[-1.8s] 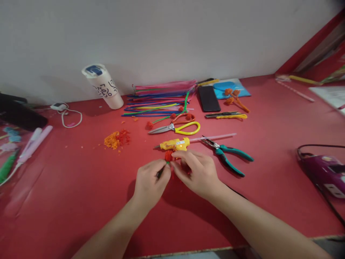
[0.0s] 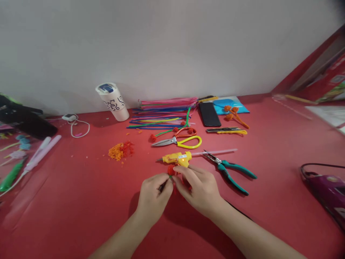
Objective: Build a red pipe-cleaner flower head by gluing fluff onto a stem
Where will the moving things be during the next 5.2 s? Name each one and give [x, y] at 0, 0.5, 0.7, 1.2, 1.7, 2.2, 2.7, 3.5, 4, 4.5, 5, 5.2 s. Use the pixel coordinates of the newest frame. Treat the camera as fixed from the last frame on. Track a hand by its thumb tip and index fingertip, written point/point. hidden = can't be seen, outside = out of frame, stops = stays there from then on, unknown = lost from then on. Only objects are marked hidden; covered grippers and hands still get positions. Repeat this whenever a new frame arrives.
red pipe-cleaner flower with green stem: [170, 173] [170, 171] [167, 166] [160, 163] [157, 160] [155, 161] [156, 161] [156, 161] [156, 160] [156, 160] [148, 158] [149, 156]
yellow hot glue gun: [180, 158] [180, 158] [180, 158] [182, 157] [202, 150] [195, 170] [195, 170] [194, 169] [195, 169] [194, 170] [196, 165] [185, 162]
left hand: [168, 180]/[164, 192] [169, 178]/[165, 192] [167, 171]/[170, 182] [163, 167]/[170, 171] [159, 164]/[164, 172] [158, 163]/[163, 171] [158, 164]/[163, 171] [158, 164]/[164, 171] [158, 164]/[164, 172] [158, 164]/[163, 172] [152, 160]/[156, 167] [153, 160]/[158, 163]
right hand: [178, 174]/[173, 172] [178, 175]/[172, 170] [188, 163]/[187, 165] [188, 163]/[194, 167] [192, 169]/[189, 170] [185, 175]/[186, 182] [184, 175]/[188, 185] [184, 175]/[191, 187] [184, 175]/[192, 187] [184, 175]/[191, 188] [185, 171]/[187, 177] [188, 173]/[188, 175]

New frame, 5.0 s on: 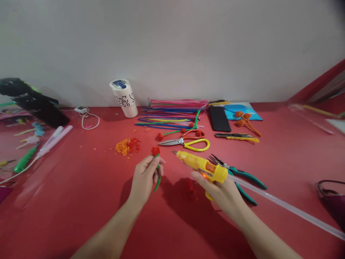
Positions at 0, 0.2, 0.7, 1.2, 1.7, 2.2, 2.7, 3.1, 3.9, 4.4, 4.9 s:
red pipe-cleaner flower with green stem: [156, 155] [156, 152] [164, 156] [169, 161] [180, 172] [183, 174] [182, 173] stops
yellow hot glue gun: [205, 167] [192, 163] [184, 162] stops
left hand: [159, 157]/[163, 164] [160, 157]/[165, 161] [166, 162]/[168, 168] [170, 165]/[173, 170] [181, 176]/[178, 187] [183, 179]/[184, 187] [182, 178]/[180, 189] stops
right hand: [193, 171]/[194, 178] [194, 175]/[194, 176] [187, 175]/[188, 175] [183, 180]/[181, 186] [191, 174]/[194, 179] [190, 175]/[190, 179] [189, 176]/[188, 174] [191, 175]/[187, 174] stops

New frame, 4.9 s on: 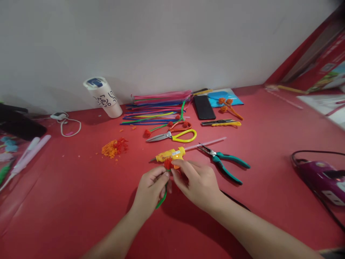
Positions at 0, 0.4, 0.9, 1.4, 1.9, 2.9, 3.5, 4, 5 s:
red pipe-cleaner flower with green stem: [168, 167] [168, 167] [168, 167] [160, 161] [153, 157] [149, 154] stops
yellow hot glue gun: [174, 154] [174, 154] [174, 154] [174, 154] [196, 143] [191, 163] [191, 162] [192, 162] [186, 151]
left hand: [170, 172]/[169, 185] [168, 173]/[169, 184] [168, 172]/[170, 181] [163, 166]/[163, 174] [154, 160]/[157, 167] [153, 158]/[153, 164] [154, 158]/[154, 164] [153, 158]/[154, 164] [149, 157]/[153, 159]
right hand: [176, 167]/[172, 166] [177, 169]/[173, 165] [178, 168]/[174, 165] [179, 161]/[185, 164] [186, 156]/[184, 156] [179, 169]/[174, 168] [179, 169]/[177, 173] [179, 169]/[181, 176] [183, 164]/[181, 164]

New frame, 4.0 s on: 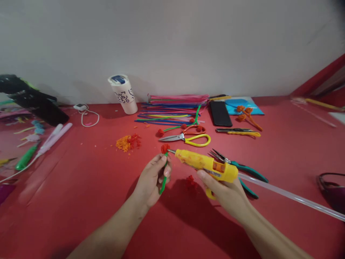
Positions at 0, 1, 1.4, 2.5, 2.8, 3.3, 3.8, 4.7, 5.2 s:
red pipe-cleaner flower with green stem: [165, 153] [162, 151] [163, 152] [176, 160] [182, 165] [181, 164] [186, 170] stops
yellow hot glue gun: [210, 165] [201, 155] [189, 157] stops
small red fluff piece: hidden hidden hidden hidden [185, 163] [184, 163] [191, 170] hidden hidden
left hand: [169, 157]/[168, 162] [165, 155]/[168, 157] [165, 155]/[169, 161] [178, 164]/[180, 170] [183, 169]/[185, 175] [183, 169]/[183, 175] [185, 175]/[185, 185] [186, 176]/[185, 183] [188, 176]/[186, 184]
right hand: [195, 171]/[196, 179] [196, 167]/[194, 167] [190, 163]/[198, 169] [191, 178]/[187, 180] [189, 173]/[189, 170] [188, 172]/[188, 175] [196, 168]/[197, 173] [191, 173]/[191, 169] [192, 173]/[190, 169]

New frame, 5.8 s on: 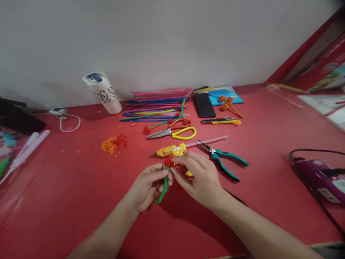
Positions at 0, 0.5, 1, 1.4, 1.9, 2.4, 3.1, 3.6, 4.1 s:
red pipe-cleaner flower with green stem: [168, 165] [168, 166] [168, 166] [169, 165] [168, 165] [171, 165] [156, 156] [150, 151] [150, 151]
yellow hot glue gun: [174, 150] [174, 150] [174, 150] [174, 150] [174, 150] [174, 150] [177, 145] [198, 146] [191, 158]
left hand: [170, 171]/[170, 179] [171, 171]/[170, 178] [171, 171]/[170, 179] [170, 171]/[170, 178] [170, 170]/[170, 178] [172, 170]/[175, 173] [160, 159]/[161, 164] [153, 154]/[154, 159] [153, 154]/[153, 160]
right hand: [176, 167]/[172, 165] [176, 168]/[172, 165] [175, 167]/[173, 166] [176, 168]/[173, 164] [177, 166]/[173, 163] [177, 160]/[172, 157] [183, 153]/[187, 154] [183, 162]/[183, 161] [178, 165]/[172, 163]

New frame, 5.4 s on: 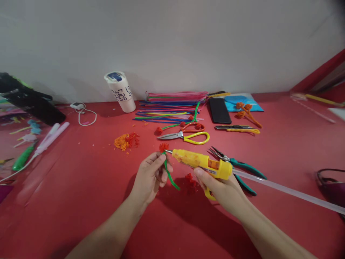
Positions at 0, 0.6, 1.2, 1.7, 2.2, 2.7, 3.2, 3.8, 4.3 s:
red pipe-cleaner flower with green stem: [164, 151] [159, 149] [162, 151] [173, 157] [180, 163] [182, 166] stops
yellow hot glue gun: [206, 163] [203, 152] [188, 153] stops
left hand: [167, 155]/[165, 162] [161, 152]/[162, 157] [164, 154]/[166, 158] [174, 161]/[177, 167] [182, 167]/[184, 171] [184, 170]/[186, 175] [185, 171]/[187, 176] [184, 170]/[186, 177] [183, 170]/[185, 180]
right hand: [192, 169]/[186, 169] [198, 165]/[194, 164] [189, 183]/[189, 185] [191, 179]/[188, 181] [186, 169]/[188, 172] [194, 166]/[193, 171] [192, 166]/[189, 165] [190, 167]/[184, 163] [189, 168]/[184, 163]

